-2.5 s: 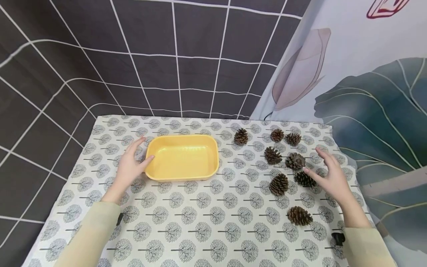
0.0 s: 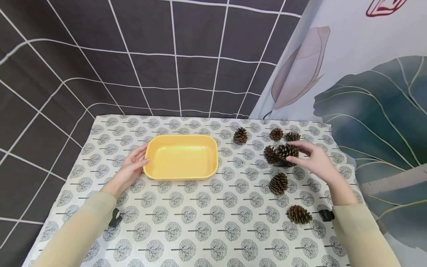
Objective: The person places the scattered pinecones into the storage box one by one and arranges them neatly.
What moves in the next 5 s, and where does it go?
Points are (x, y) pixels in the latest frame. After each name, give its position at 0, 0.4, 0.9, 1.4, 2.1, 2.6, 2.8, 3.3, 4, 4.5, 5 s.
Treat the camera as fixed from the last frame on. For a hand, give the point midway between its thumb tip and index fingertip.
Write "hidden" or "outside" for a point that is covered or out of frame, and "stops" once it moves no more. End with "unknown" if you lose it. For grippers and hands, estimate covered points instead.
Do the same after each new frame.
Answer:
dark pinecone: (287, 151) (264, 144) (233, 141) (202, 151) (171, 161) (159, 166) (158, 166) (158, 168) stops
right hand: (291, 150) (268, 144) (234, 141) (204, 151) (172, 162) (160, 166) (158, 167) (160, 169) (163, 165) (179, 161) (220, 162)

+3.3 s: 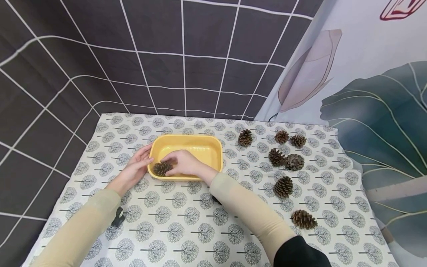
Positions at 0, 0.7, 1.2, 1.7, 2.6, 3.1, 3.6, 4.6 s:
brown pinecone: (304, 220) (304, 220) (304, 220) (304, 220) (304, 220) (304, 220) (304, 218) (297, 197)
right hand: (165, 169) (168, 165) (185, 162) (226, 163) (299, 193) (307, 212) (308, 219) (301, 198)

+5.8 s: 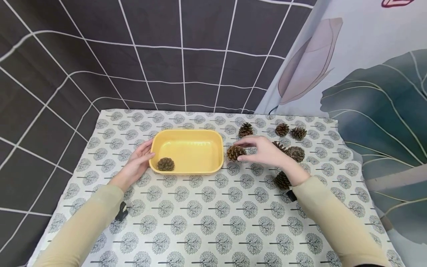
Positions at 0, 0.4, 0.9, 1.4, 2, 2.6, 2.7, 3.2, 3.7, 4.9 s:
brown pinecone: (236, 153) (216, 152) (200, 159) (187, 162) (181, 165) stops
right hand: (239, 151) (220, 150) (202, 157) (188, 160) (179, 163) (177, 164) (177, 164) (179, 162) (188, 155) (250, 150)

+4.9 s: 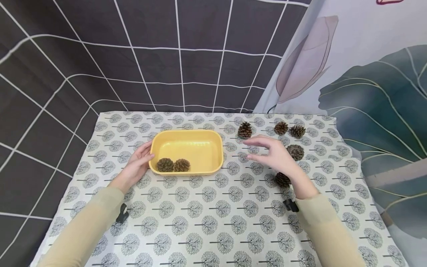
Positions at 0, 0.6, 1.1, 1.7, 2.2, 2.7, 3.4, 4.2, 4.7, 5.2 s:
round pinecone: (283, 179) (283, 179) (283, 179) (284, 177) (283, 177) (277, 174) (257, 167) (233, 154) (214, 151) (201, 155)
right hand: (249, 150) (279, 161) (291, 170) (291, 174) (289, 174) (284, 170) (263, 164) (240, 150) (218, 148) (204, 152)

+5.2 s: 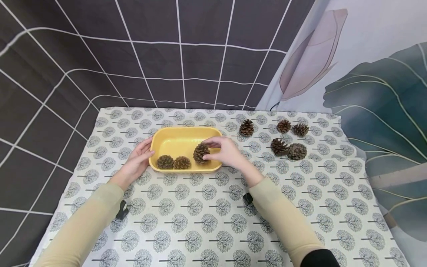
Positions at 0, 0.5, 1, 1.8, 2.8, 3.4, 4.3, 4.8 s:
round pinecone: (202, 154) (200, 159) (198, 159) (196, 161) (200, 160) (197, 159) stops
right hand: (205, 151) (201, 157) (198, 159) (197, 161) (196, 161) (192, 162) (192, 162) (193, 157)

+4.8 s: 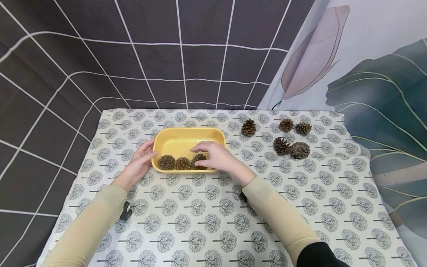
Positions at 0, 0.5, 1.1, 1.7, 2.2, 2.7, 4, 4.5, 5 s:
open-scaled pinecone: (249, 128) (249, 128) (249, 128) (249, 128) (248, 128) (249, 128) (237, 132) (223, 137) (215, 148)
right hand: (195, 157) (214, 136) (242, 118) (250, 119) (251, 121) (251, 122) (240, 126) (225, 132) (216, 143)

